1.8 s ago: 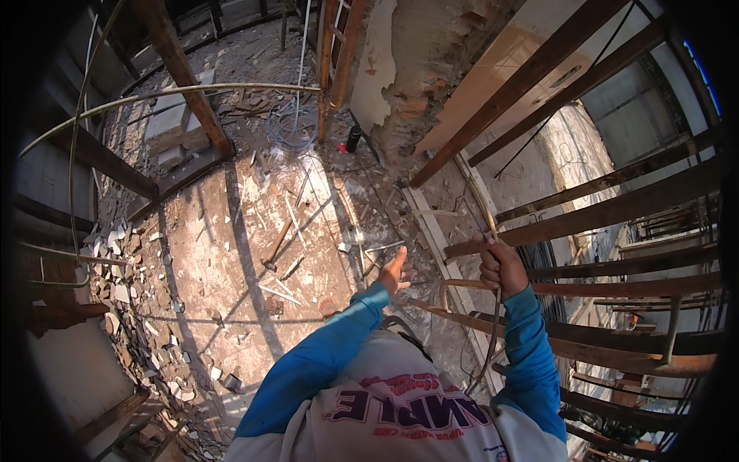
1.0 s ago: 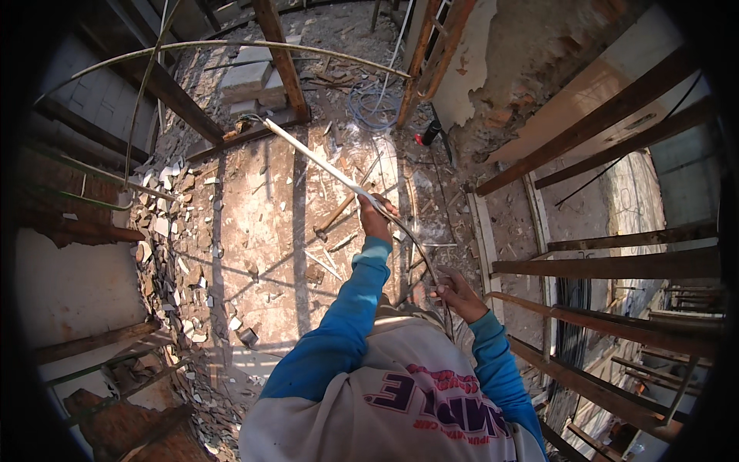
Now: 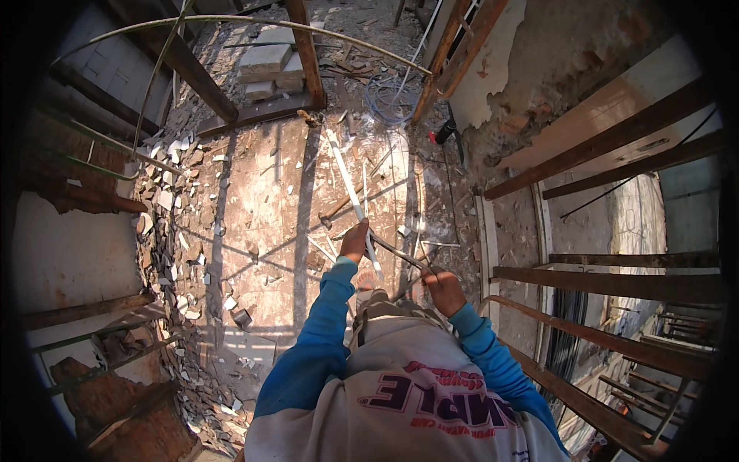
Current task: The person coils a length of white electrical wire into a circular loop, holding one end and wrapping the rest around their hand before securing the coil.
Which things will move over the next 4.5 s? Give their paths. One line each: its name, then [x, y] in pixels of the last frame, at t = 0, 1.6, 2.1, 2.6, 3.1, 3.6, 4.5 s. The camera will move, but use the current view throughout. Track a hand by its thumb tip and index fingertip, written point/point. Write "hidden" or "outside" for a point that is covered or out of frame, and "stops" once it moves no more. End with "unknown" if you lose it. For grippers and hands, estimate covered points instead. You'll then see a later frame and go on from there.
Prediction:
white electrical wire: [395, 252] [423, 174] [255, 221] [314, 187] [333, 164] [305, 171] [306, 189]
white plastic sheath strips: [350, 185] [367, 233] [531, 276] [428, 199] stops
left hand: [365, 219]/[372, 235] [400, 188]/[403, 201] [233, 186]/[235, 190] [260, 172]/[274, 169] [328, 158]/[339, 168] [264, 153]/[270, 158] [313, 178]/[332, 196]
right hand: [425, 271]/[429, 281] [450, 203]/[435, 217] [600, 283]/[584, 276] [346, 256]/[354, 221] [369, 206]/[379, 211] [397, 226]/[415, 207] [380, 214]/[368, 234]

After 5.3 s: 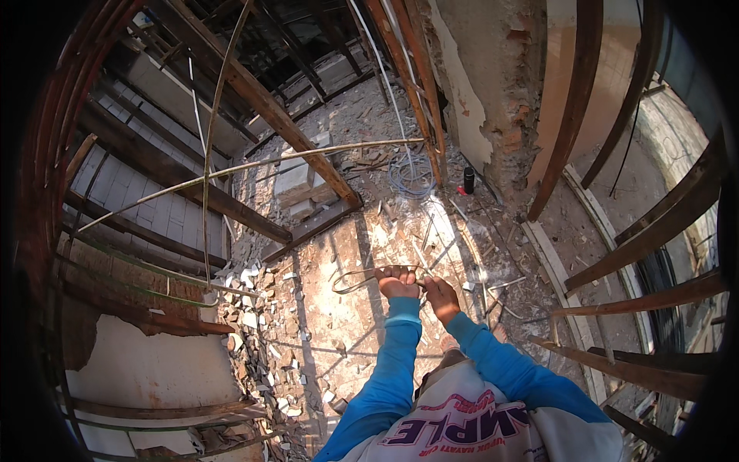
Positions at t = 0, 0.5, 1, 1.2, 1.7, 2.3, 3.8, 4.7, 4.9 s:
white electrical wire: [369, 275] [403, 279] [338, 303] [333, 302] [382, 296] [389, 293] [422, 306] [427, 307] [435, 305]
left hand: [372, 266]/[388, 273] [405, 275]/[421, 288] [344, 310]/[363, 330] [335, 304]/[354, 319] [385, 282]/[402, 292] [389, 284]/[408, 288] [392, 284]/[405, 293] [404, 265]/[409, 283] [412, 262]/[418, 280]
right hand: [427, 278]/[424, 286] [450, 279]/[445, 291] [549, 294]/[544, 304] [506, 279]/[518, 273] [446, 313]/[451, 311] [445, 309]/[444, 310] [450, 348]/[457, 337] [453, 332]/[451, 336] [451, 322]/[444, 332]

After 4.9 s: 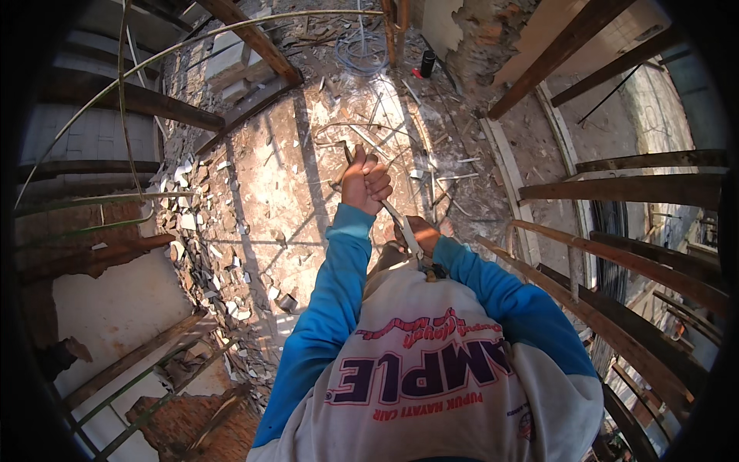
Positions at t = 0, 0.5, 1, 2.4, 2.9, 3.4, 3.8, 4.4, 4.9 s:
white electrical wire: [381, 201] [361, 208] [348, 177] [338, 178] [325, 216] [311, 219] [322, 202] [348, 155] [263, 184]
left hand: [354, 148]/[362, 172] [337, 163]/[348, 178] [365, 181]/[368, 209] [290, 134]/[302, 144] [271, 191]/[286, 198] [253, 199]/[270, 205] [260, 199]/[250, 199] [381, 181]/[368, 148] [252, 164]/[259, 191]
right hand: [399, 222]/[391, 232] [398, 229]/[389, 233] [370, 228]/[371, 228] [402, 217]/[393, 210] [407, 209]/[404, 213] [351, 238]/[349, 215] [359, 208]/[363, 202] [357, 183]/[351, 177] [372, 213]/[370, 196]

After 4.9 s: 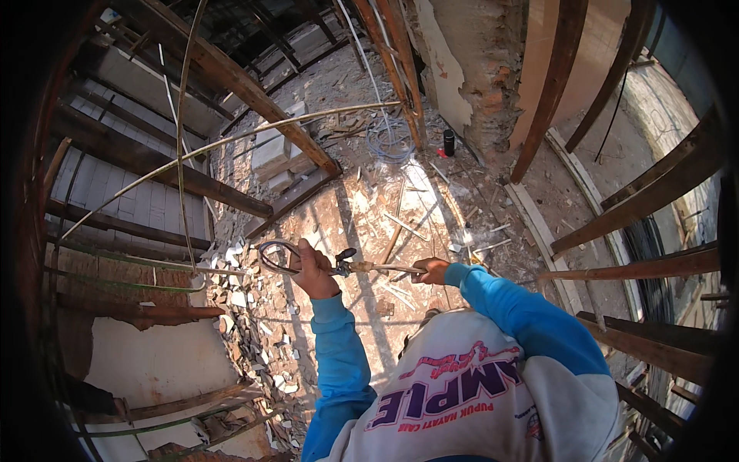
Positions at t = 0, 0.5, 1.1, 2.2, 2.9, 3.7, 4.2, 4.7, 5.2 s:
white electrical wire: [312, 266] [388, 276] [404, 260] [403, 298] [382, 341] [355, 362] [358, 359] [380, 295] [479, 326]
white plastic sheath strips: [455, 210] [455, 210] [455, 210] [455, 210] [455, 210] [448, 233] [462, 221] [459, 221] [536, 452]
left hand: [303, 248]/[309, 269] [405, 286]/[392, 275] [414, 263]/[408, 250] [428, 306]/[427, 296] [385, 337]/[387, 343] [352, 359]/[355, 365] [354, 353]/[358, 358] [391, 295]/[393, 290] [471, 332]/[493, 322]
right hand: [405, 287]/[403, 274] [387, 279]/[391, 266] [397, 262]/[386, 238] [397, 312]/[393, 298] [455, 269]/[453, 273] [466, 265]/[473, 263] [480, 256]/[486, 252] [465, 299]/[471, 291] [486, 412]/[499, 403]

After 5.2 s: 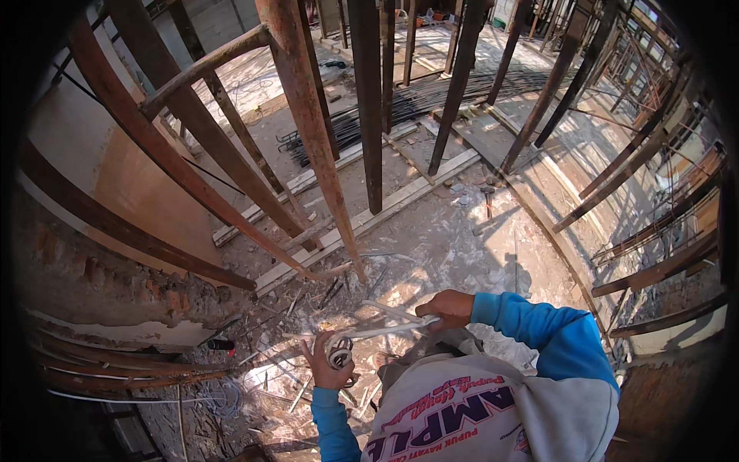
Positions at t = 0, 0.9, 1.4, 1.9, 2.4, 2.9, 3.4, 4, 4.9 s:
white electrical wire: [339, 352] [520, 166] [508, 124] [501, 85] [514, 60] [519, 50] [518, 52] [527, 57] [560, 55]
white plastic sheath strips: [393, 327] [591, 150] [581, 93] [553, 87] [523, 91] [527, 74] [544, 57] [557, 47] [572, 57]
left hand: [347, 359]/[334, 340] [527, 173]/[528, 170] [514, 129]/[518, 127] [511, 89]/[507, 82] [525, 65]/[521, 61] [525, 55]/[528, 53] [524, 56]/[526, 56] [533, 60]/[530, 58] [562, 56]/[563, 58]
right hand: [431, 331]/[423, 317] [581, 172]/[575, 181] [586, 131]/[581, 137] [569, 129]/[564, 125] [520, 101]/[519, 103] [523, 82]/[517, 79] [547, 69]/[540, 70] [554, 55]/[557, 59] [569, 59]/[568, 61]

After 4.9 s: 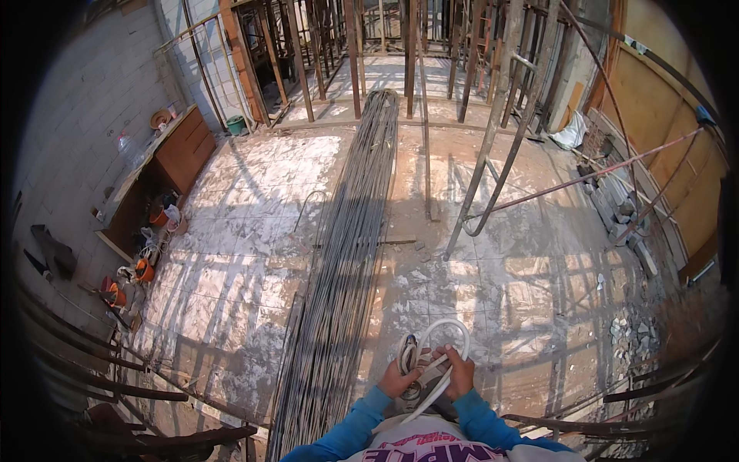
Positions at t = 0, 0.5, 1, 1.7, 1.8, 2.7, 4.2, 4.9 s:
white electrical wire: [409, 364] [387, 281] [370, 368] [399, 151] [405, 142] [454, 117] [445, 57] [440, 80]
white plastic sheath strips: [454, 327] [386, 223] [384, 193] [420, 122] [420, 113] [461, 95] [471, 92] [443, 71]
left hand: [420, 368]/[423, 351] [390, 276]/[385, 278] [362, 363]/[370, 363] [407, 149]/[404, 147] [415, 141]/[414, 139] [455, 116]/[461, 122] [450, 57]/[449, 59] [448, 79]/[446, 84]
right hand: [449, 347]/[443, 348] [403, 219]/[400, 228] [384, 179]/[389, 187] [430, 137]/[433, 141] [426, 126]/[428, 130] [458, 97]/[455, 104] [466, 92]/[465, 96] [444, 71]/[444, 71]

